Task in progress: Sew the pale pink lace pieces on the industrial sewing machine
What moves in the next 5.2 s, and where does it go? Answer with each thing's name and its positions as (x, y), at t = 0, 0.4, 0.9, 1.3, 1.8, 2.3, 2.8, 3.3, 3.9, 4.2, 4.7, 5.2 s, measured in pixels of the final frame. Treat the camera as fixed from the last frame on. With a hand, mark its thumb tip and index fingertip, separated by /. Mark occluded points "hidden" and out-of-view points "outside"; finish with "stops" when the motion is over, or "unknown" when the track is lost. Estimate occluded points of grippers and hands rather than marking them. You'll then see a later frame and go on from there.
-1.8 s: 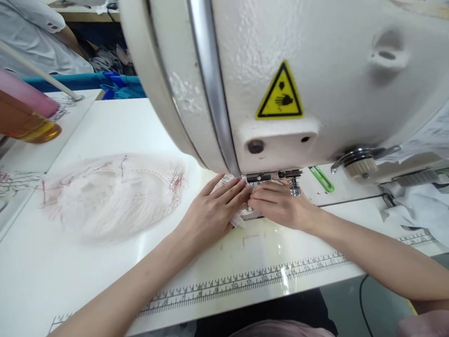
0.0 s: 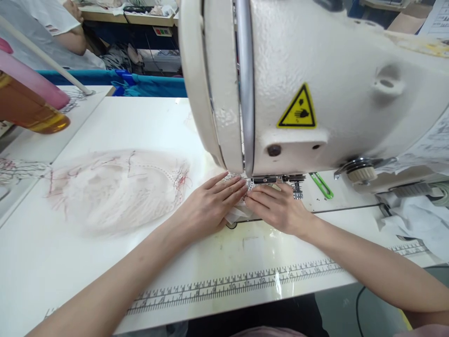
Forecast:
pale pink lace piece: (242, 198) (241, 198) (242, 192) (241, 191) (239, 186) (243, 186) (237, 188) (235, 187) (237, 197) (238, 195) (239, 192) (238, 188)
left hand: (229, 205)/(248, 190) (237, 207)/(247, 187) (243, 209)/(249, 189) (241, 210)/(251, 189) (239, 205)/(254, 194) (233, 203)/(246, 202) (239, 208)/(237, 213) (242, 216)/(243, 213) (234, 209)/(249, 190) (234, 210)/(249, 189) (245, 213)/(249, 187) (247, 212)/(252, 187)
right hand: (260, 200)/(250, 200) (261, 199)/(254, 203) (266, 197)/(258, 198) (268, 193)/(261, 192) (268, 192)/(258, 189) (267, 196)/(253, 198) (261, 206)/(253, 211) (251, 219)/(248, 223) (245, 222)/(247, 224) (247, 219)/(248, 223) (258, 210)/(252, 216) (270, 197)/(263, 206)

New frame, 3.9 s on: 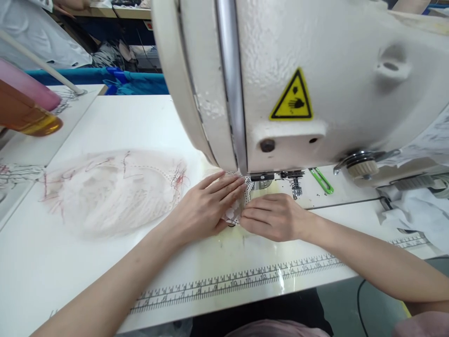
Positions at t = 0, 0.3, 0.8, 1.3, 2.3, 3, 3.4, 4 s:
pale pink lace piece: (236, 195) (236, 193) (237, 190) (236, 186) (230, 177) (224, 174) (226, 171) (226, 169)
left hand: (233, 208)/(248, 188) (233, 208)/(248, 187) (245, 211)/(247, 185) (246, 209)/(251, 184) (243, 204)/(248, 195) (240, 198)/(247, 187) (241, 201)/(251, 187) (244, 198)/(252, 182)
right hand: (244, 219)/(247, 222) (246, 217)/(248, 221) (257, 208)/(251, 213) (269, 194)/(262, 203) (260, 201)/(248, 206) (262, 191)/(257, 196) (264, 184)/(255, 190) (261, 183)/(253, 181)

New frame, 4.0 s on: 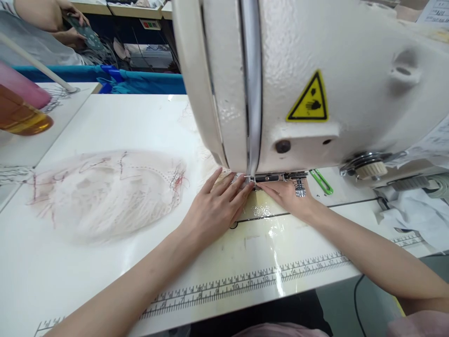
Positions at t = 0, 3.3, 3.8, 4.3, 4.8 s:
pale pink lace piece: (109, 196) (106, 200) (119, 202) (106, 299) (257, 245)
left hand: (245, 199)/(252, 183) (160, 195)/(161, 198) (87, 189)/(107, 186) (102, 226)/(150, 221) (259, 220)/(261, 201)

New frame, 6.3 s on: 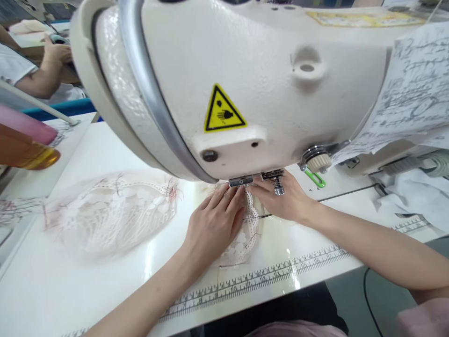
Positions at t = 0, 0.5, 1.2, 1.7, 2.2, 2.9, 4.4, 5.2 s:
pale pink lace piece: (237, 227) (229, 212) (229, 206) (230, 214) (232, 212) (233, 208) (232, 216) (233, 219)
left hand: (245, 209)/(247, 187) (240, 269)/(245, 261) (236, 223)/(233, 229) (241, 220)/(241, 225) (239, 223)/(244, 217) (241, 224)/(245, 212) (233, 181)/(235, 184) (234, 183)/(229, 190)
right hand: (259, 187)/(247, 191) (261, 197)/(253, 209) (257, 208)/(250, 206) (258, 211)/(250, 213) (254, 217)/(249, 219) (256, 207)/(251, 212) (257, 196)/(258, 202) (256, 200)/(253, 205)

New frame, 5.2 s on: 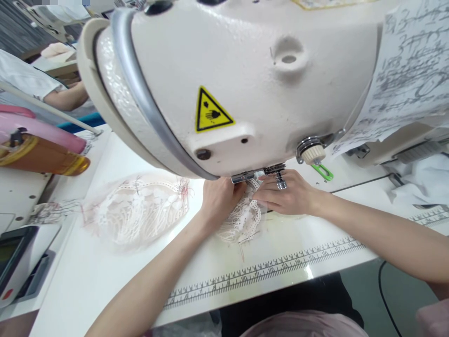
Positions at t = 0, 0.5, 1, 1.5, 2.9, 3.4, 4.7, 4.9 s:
pale pink lace piece: (240, 213) (239, 213) (240, 211) (240, 211) (228, 214) (235, 206) (239, 204) (238, 204)
left hand: (240, 179)/(235, 186) (231, 177)/(229, 179) (239, 179)/(239, 177) (235, 181)/(239, 184) (210, 170)/(213, 166) (238, 256)/(246, 251) (243, 215)/(249, 207) (244, 215)/(251, 209)
right hand: (260, 195)/(258, 200) (265, 201)/(259, 205) (295, 169)/(298, 166) (324, 179)/(307, 165) (290, 175)/(294, 165) (270, 195)/(260, 203) (262, 205)/(255, 206) (262, 205)/(254, 207)

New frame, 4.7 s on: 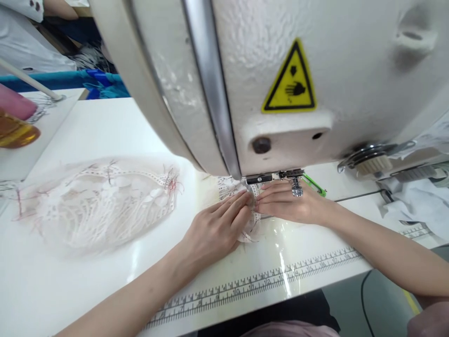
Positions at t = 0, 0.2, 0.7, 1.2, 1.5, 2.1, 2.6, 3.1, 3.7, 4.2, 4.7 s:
pale pink lace piece: (240, 207) (239, 206) (241, 206) (241, 206) (241, 205) (240, 205) (237, 204) (235, 201) (239, 201) (240, 199) (239, 195)
left hand: (244, 219)/(250, 211) (245, 220)/(252, 213) (242, 219)/(253, 210) (240, 218)/(253, 210) (240, 217)/(254, 210) (238, 217)/(253, 210) (237, 217)/(246, 210) (236, 214)/(241, 206) (237, 209)/(242, 196) (242, 211)/(250, 189) (241, 207)/(252, 187)
right hand: (266, 210)/(259, 210) (267, 210)/(258, 211) (268, 208)/(259, 208) (269, 208)/(259, 208) (269, 207)/(259, 208) (265, 208)/(258, 207) (257, 212)/(249, 211) (255, 207)/(246, 208) (263, 198)/(252, 202) (266, 194)/(255, 197) (266, 193)/(253, 192)

